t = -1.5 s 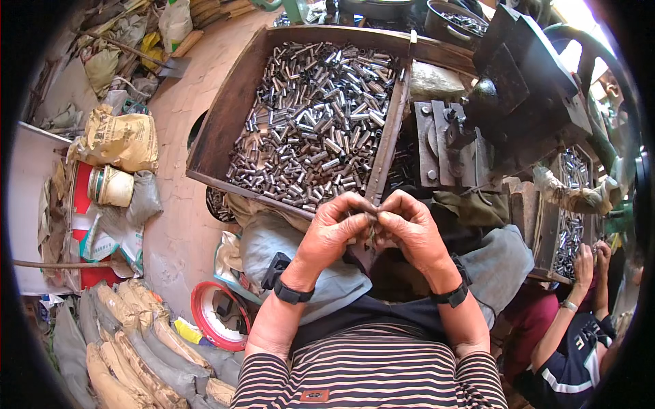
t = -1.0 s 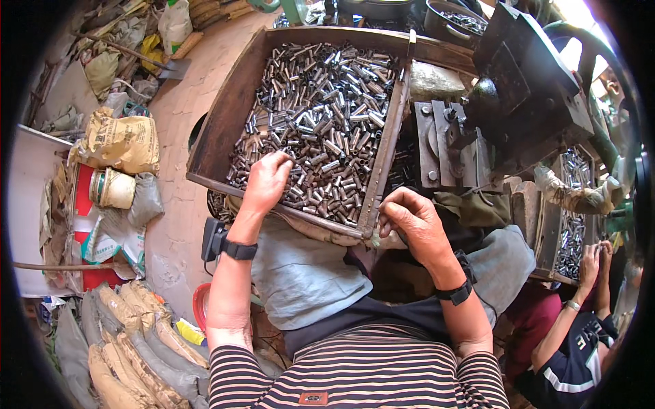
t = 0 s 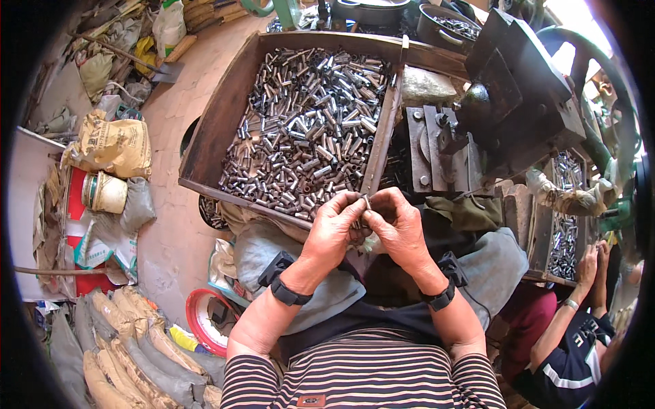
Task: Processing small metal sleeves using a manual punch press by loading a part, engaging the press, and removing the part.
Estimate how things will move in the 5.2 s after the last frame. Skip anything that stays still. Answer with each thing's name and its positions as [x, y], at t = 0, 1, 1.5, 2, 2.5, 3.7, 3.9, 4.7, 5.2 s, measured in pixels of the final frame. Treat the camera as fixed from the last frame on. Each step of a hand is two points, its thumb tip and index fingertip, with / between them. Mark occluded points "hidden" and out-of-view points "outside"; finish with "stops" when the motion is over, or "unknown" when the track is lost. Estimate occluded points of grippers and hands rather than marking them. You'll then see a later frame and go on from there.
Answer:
small metal sleeve: [367, 203] [392, 195] [408, 204] [434, 214] [442, 223] [474, 262] [480, 264] [423, 144] [435, 138]
small metal pin: hidden [359, 183] [395, 200] [421, 209] [432, 218] hidden hidden hidden hidden
left hand: [358, 200]/[363, 200] [349, 181]/[352, 176] [384, 197]/[389, 192] [410, 207]/[414, 200] [421, 217]/[427, 211] [474, 267]/[471, 257] [479, 268]/[477, 260] [414, 144]/[413, 142] [431, 137]/[431, 139]
right hand: [367, 212]/[373, 200] [405, 194]/[400, 197] [422, 204]/[417, 203] [450, 213]/[441, 213] [460, 220]/[450, 222] [481, 260]/[479, 261] [486, 262]/[485, 263] [599, 209]/[588, 181] [599, 157]/[604, 150]

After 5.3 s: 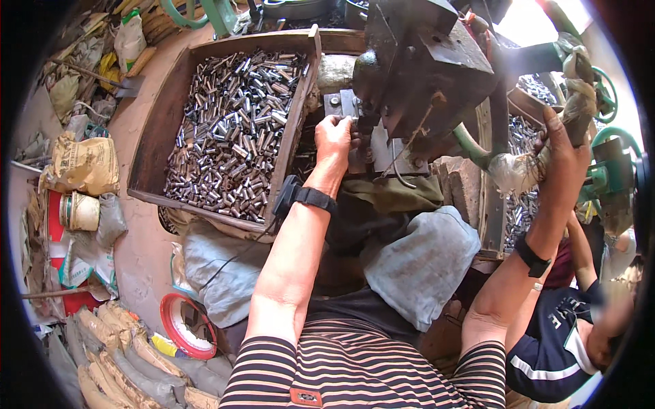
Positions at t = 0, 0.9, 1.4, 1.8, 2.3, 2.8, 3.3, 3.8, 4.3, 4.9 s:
green press handwheel with cloth-wrapped rim: [534, 66] [539, 77] [544, 82] [542, 79] [534, 80] [515, 70] stops
small metal sleeve: hidden hidden hidden hidden hidden hidden hidden hidden [261, 127] [262, 168]
small metal pin: hidden hidden hidden hidden hidden hidden hidden hidden [232, 168] [250, 172]
left hand: [350, 118]/[352, 121] [348, 117]/[346, 120] [324, 108]/[320, 115] [345, 116]/[344, 119] [335, 120]/[322, 118] [217, 163]/[213, 156] [224, 158]/[223, 154] [222, 164]/[226, 165] [225, 170]/[229, 165] [238, 174]/[242, 169]
right hand: [546, 107]/[552, 104] [537, 120]/[539, 119] [528, 132]/[531, 130] [535, 121]/[535, 117] [526, 138]/[524, 134] [386, 191]/[389, 182] [276, 127]/[278, 119] [274, 123]/[273, 118] [266, 132]/[260, 121] [269, 159]/[273, 166]

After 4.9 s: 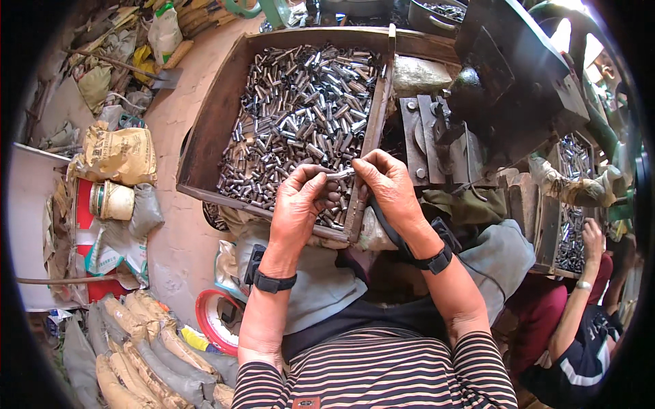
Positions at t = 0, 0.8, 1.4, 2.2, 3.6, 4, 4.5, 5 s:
small metal sleeve: [347, 172] [355, 174] [351, 179] [356, 187] hidden hidden hidden hidden
small metal sleeve: hidden hidden hidden hidden [366, 121] [379, 154] [371, 165] [354, 170]
left hand: [320, 177]/[323, 171] [324, 170]/[326, 172] [330, 172]/[332, 178] [344, 184]/[342, 181] [326, 153]/[323, 148] [348, 178]/[349, 163] [346, 174]/[345, 169] [349, 177]/[349, 174]
right hand: [356, 163]/[357, 171] [369, 166]/[368, 177] [369, 175]/[367, 183] [367, 182]/[366, 193] [380, 119]/[378, 123] [394, 150]/[392, 152] [381, 167]/[381, 164] [361, 182]/[352, 160]

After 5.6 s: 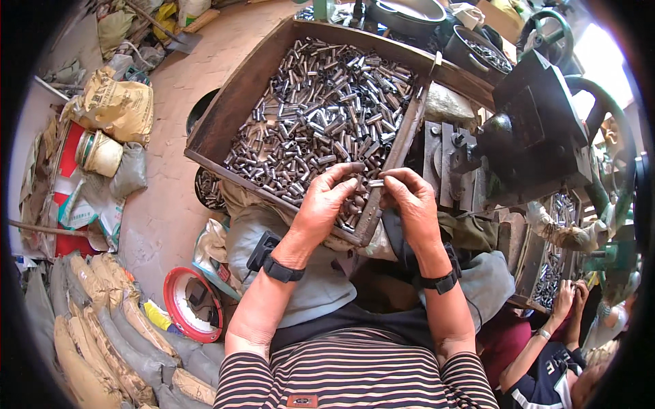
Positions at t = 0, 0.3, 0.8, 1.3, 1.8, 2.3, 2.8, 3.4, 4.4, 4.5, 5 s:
small metal sleeve: [376, 183] [373, 184] [369, 181] [386, 186] [381, 195] [379, 208] [374, 217] [380, 221] [378, 235] [379, 242] [323, 189]
left hand: [355, 180]/[362, 173] [349, 176]/[355, 174] [354, 179]/[356, 176] [361, 187]/[363, 180] [359, 198]/[363, 192] [359, 214]/[362, 207] [357, 218]/[359, 212] [357, 218]/[361, 215] [369, 228]/[362, 227] [371, 231]/[368, 226] [304, 175]/[322, 180]
right hand: [388, 180]/[382, 177] [385, 182]/[383, 182] [374, 200]/[372, 186] [400, 185]/[402, 183] [397, 193]/[397, 193] [393, 207]/[394, 207] [388, 221]/[390, 221] [391, 226]/[395, 229] [389, 236]/[391, 235] [388, 239]/[391, 237] [368, 185]/[373, 179]

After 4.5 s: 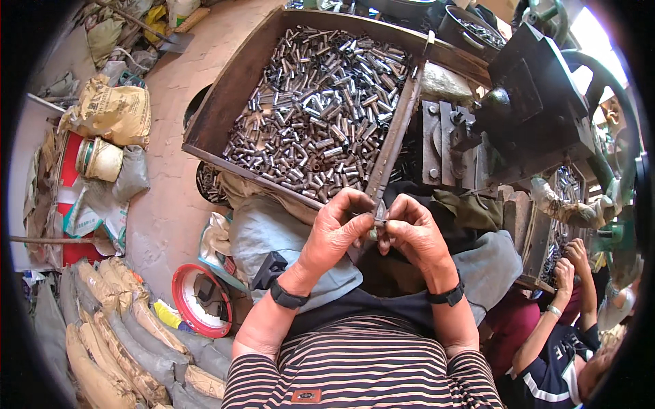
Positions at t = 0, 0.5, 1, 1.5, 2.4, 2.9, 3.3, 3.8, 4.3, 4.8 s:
small metal sleeve: [380, 223] [320, 174] hidden hidden hidden hidden hidden hidden hidden hidden
small metal sleeve: hidden hidden hidden [369, 141] [363, 167] [374, 172] [371, 176] [369, 183] [333, 166] hidden
left hand: [370, 212]/[368, 207] [300, 160]/[318, 164] [301, 149]/[300, 146] [312, 153]/[304, 144] [346, 169]/[351, 164] [341, 170]/[346, 165] [346, 171]/[349, 167] [354, 174]/[356, 172] [314, 151]/[327, 153] [285, 140]/[286, 140]
right hand: [389, 220]/[392, 218] [365, 167]/[370, 161] [356, 130]/[353, 125] [370, 147]/[375, 135] [382, 162]/[377, 162] [388, 169]/[387, 171] [387, 177]/[386, 176] [382, 185]/[384, 184] [385, 154]/[389, 149] [382, 120]/[381, 114]

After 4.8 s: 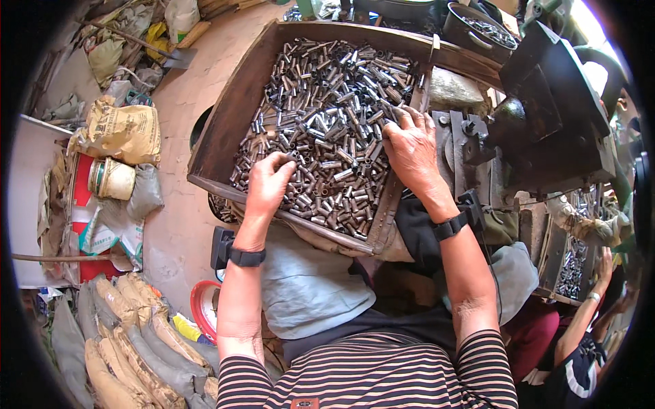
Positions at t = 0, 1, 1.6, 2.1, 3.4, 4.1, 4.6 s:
small metal sleeve: hidden [375, 157] [378, 197] [422, 211] [478, 263] [449, 153] [458, 144]
small metal pin: hidden [307, 169] [362, 193] [404, 209] hidden hidden hidden
left hand: [292, 164]/[293, 163] [300, 172]/[307, 171] [348, 193]/[355, 189] [395, 214]/[397, 208] [475, 260]/[476, 254] [445, 154]/[442, 152] [458, 142]/[456, 144]
right hand: [392, 137]/[391, 130] [387, 165]/[381, 149] [393, 199]/[388, 192] [433, 217]/[437, 205] [483, 265]/[482, 258] [600, 235]/[596, 213] [615, 199]/[617, 194]

